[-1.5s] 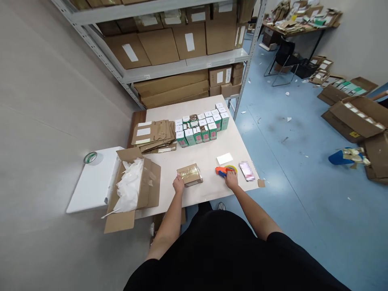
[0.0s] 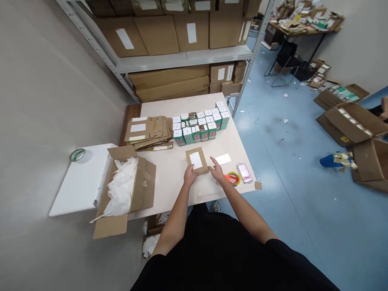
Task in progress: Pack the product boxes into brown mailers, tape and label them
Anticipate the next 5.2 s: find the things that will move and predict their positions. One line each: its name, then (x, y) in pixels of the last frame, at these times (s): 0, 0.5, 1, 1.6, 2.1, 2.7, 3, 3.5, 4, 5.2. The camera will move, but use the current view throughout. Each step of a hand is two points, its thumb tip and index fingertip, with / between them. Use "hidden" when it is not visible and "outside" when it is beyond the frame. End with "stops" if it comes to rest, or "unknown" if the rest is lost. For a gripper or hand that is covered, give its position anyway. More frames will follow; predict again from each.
white adhesive label: (223, 159) (223, 159) (219, 153) (220, 153) (218, 151) (206, 156) (198, 155) (176, 155) (197, 157) (196, 159)
left hand: (196, 172)/(193, 164) (197, 173)/(197, 165) (195, 176)/(197, 166) (195, 176)/(197, 165) (209, 157)/(209, 157) (203, 156)/(202, 157) (197, 156)/(196, 156) (174, 159)/(172, 160) (199, 167)/(195, 165) (200, 169)/(196, 167)
right hand: (209, 167)/(210, 156) (222, 159)/(229, 157) (217, 155)/(224, 152) (228, 153)/(228, 153) (223, 155)/(220, 156) (214, 159)/(211, 150) (210, 154)/(211, 157) (223, 151)/(221, 145) (211, 169)/(209, 166) (211, 170)/(211, 170)

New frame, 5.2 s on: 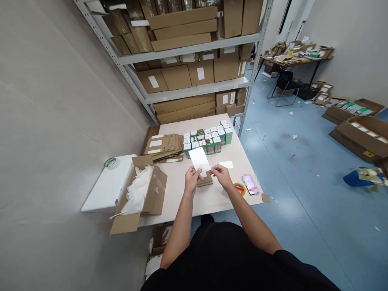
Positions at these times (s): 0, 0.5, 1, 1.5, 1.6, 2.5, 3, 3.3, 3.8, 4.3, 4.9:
white adhesive label: (199, 161) (205, 164) (209, 173) (210, 174) (209, 172) (203, 178) (116, 218) (83, 273) outside outside (139, 206)
translucent label backing paper: hidden hidden hidden hidden hidden (207, 171) (185, 183) (167, 215) (170, 237) stops
left hand: (202, 168)/(199, 168) (206, 170)/(197, 163) (210, 171)/(211, 170) (210, 172)/(212, 173) (207, 171)/(210, 171) (202, 182)/(205, 185) (109, 225)/(119, 222) (72, 290)/(87, 280) outside outside (150, 216)/(147, 212)
right hand: (211, 169)/(211, 171) (211, 169)/(212, 171) (212, 173)/(212, 174) (214, 175)/(214, 177) (214, 175)/(214, 177) (206, 180)/(206, 179) (166, 196)/(172, 198) (130, 241)/(136, 237) (142, 255)/(142, 253) (132, 257)/(137, 253) (142, 210)/(149, 214)

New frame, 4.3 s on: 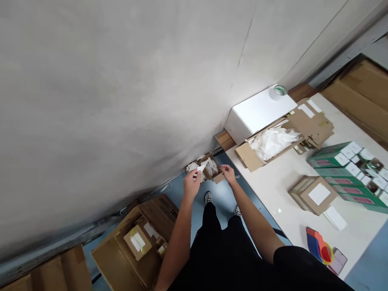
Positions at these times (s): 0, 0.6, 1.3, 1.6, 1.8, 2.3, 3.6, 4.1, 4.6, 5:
small brown cardboard mailer: (313, 195) (313, 195) (313, 195) (313, 195) (313, 195) (313, 195) (313, 183) (305, 173) (333, 178) (317, 180)
white adhesive label: (201, 168) (309, 175) (375, 204) (360, 196) (346, 191) (320, 187) (311, 177) hidden hidden hidden
left hand: (200, 171)/(201, 170) (303, 193)/(303, 184) (350, 198)/(338, 192) (348, 196)/(335, 189) (334, 190)/(327, 186) (311, 187)/(310, 187) (309, 186)/(303, 179) (304, 183)/(299, 173) (330, 190)/(318, 172) (317, 199)/(299, 175)
right hand: (221, 167)/(221, 167) (317, 187)/(307, 191) (374, 214)/(364, 222) (368, 208)/(355, 209) (348, 199)/(339, 203) (317, 195)/(322, 201) (330, 196)/(321, 193) (307, 186)/(306, 180) (336, 195)/(335, 186) (318, 201)/(317, 185)

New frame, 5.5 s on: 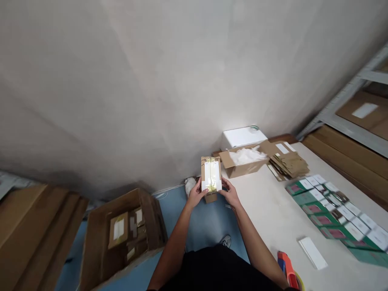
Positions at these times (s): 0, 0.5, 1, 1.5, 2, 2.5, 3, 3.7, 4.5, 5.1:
small brown cardboard mailer: (211, 175) (120, 214) (90, 222) hidden hidden hidden hidden hidden hidden hidden
orange and blue tape dispenser: (290, 272) (290, 272) (290, 272) (290, 272) (290, 272) (290, 272) (290, 255) (290, 232) (292, 189) (292, 182)
left hand: (207, 189)/(201, 176) (120, 229)/(116, 220) (70, 234)/(57, 234) (105, 198)/(103, 192) (218, 170)/(218, 162) (300, 211)/(302, 203) (302, 233)/(304, 229) (295, 211)/(297, 209) (305, 177)/(303, 179) (305, 169)/(304, 174)
right hand: (219, 190)/(220, 177) (133, 221)/(130, 213) (103, 216)/(109, 200) (140, 195)/(146, 183) (234, 185)/(238, 179) (304, 233)/(309, 228) unknown

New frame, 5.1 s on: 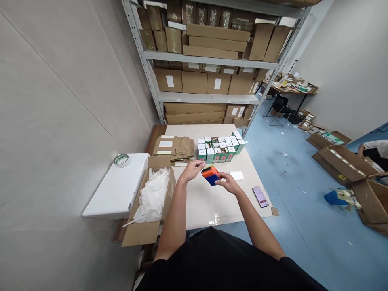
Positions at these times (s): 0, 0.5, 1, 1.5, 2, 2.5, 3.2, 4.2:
orange and blue tape dispenser: (211, 175) (212, 177) (213, 172) (177, 171) (127, 188) (121, 192) (115, 189) (115, 189)
left hand: (207, 164)/(208, 164) (206, 160)/(208, 163) (190, 155)/(182, 142) (117, 185)/(112, 177) (45, 259)/(42, 252) (76, 232)/(75, 224) (205, 163)/(206, 157) (232, 151)/(231, 147)
right hand: (215, 182)/(215, 179) (216, 183)/(216, 181) (214, 177)/(215, 176) (176, 179)/(177, 176) (123, 198)/(126, 194) (125, 197)/(121, 188) (218, 168)/(219, 162) (235, 157)/(233, 150)

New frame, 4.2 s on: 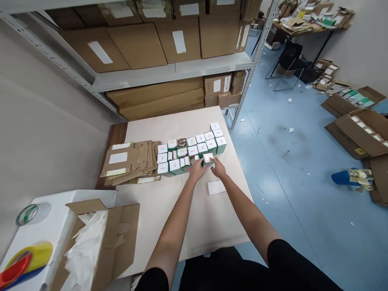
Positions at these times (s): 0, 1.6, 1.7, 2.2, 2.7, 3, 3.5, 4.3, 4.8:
green and white product box: (208, 159) (171, 223) (172, 221) (174, 219) (178, 218) (178, 219) (178, 223) (178, 218) (179, 218)
right hand: (212, 168)/(210, 158) (174, 225)/(178, 217) (176, 225)/(180, 217) (177, 225)/(178, 210) (181, 223)/(182, 210) (182, 227)/(183, 209) (182, 233)/(184, 213) (179, 221)/(184, 217) (188, 217)/(191, 210)

